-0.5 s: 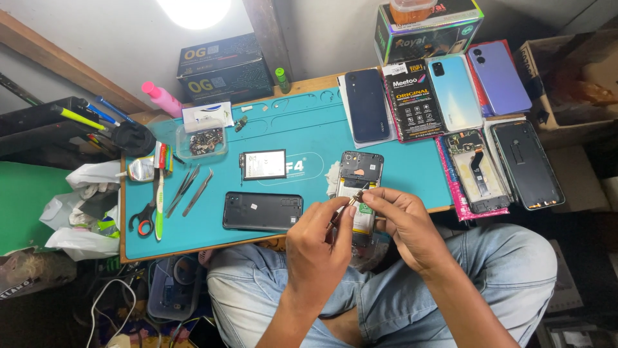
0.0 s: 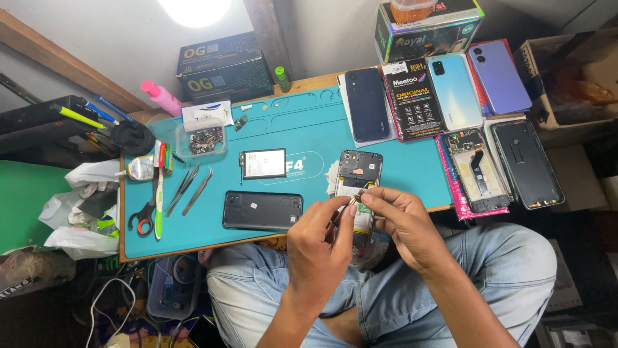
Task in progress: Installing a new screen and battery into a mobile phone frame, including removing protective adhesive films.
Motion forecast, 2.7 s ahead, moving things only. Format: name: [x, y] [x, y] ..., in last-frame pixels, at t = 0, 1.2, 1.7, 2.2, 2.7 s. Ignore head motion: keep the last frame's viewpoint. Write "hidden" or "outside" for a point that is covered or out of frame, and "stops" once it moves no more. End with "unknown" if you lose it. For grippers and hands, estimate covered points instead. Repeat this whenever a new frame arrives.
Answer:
opened phone with exposed battery: [358, 197] [360, 195] [360, 195] [364, 193] [369, 187]

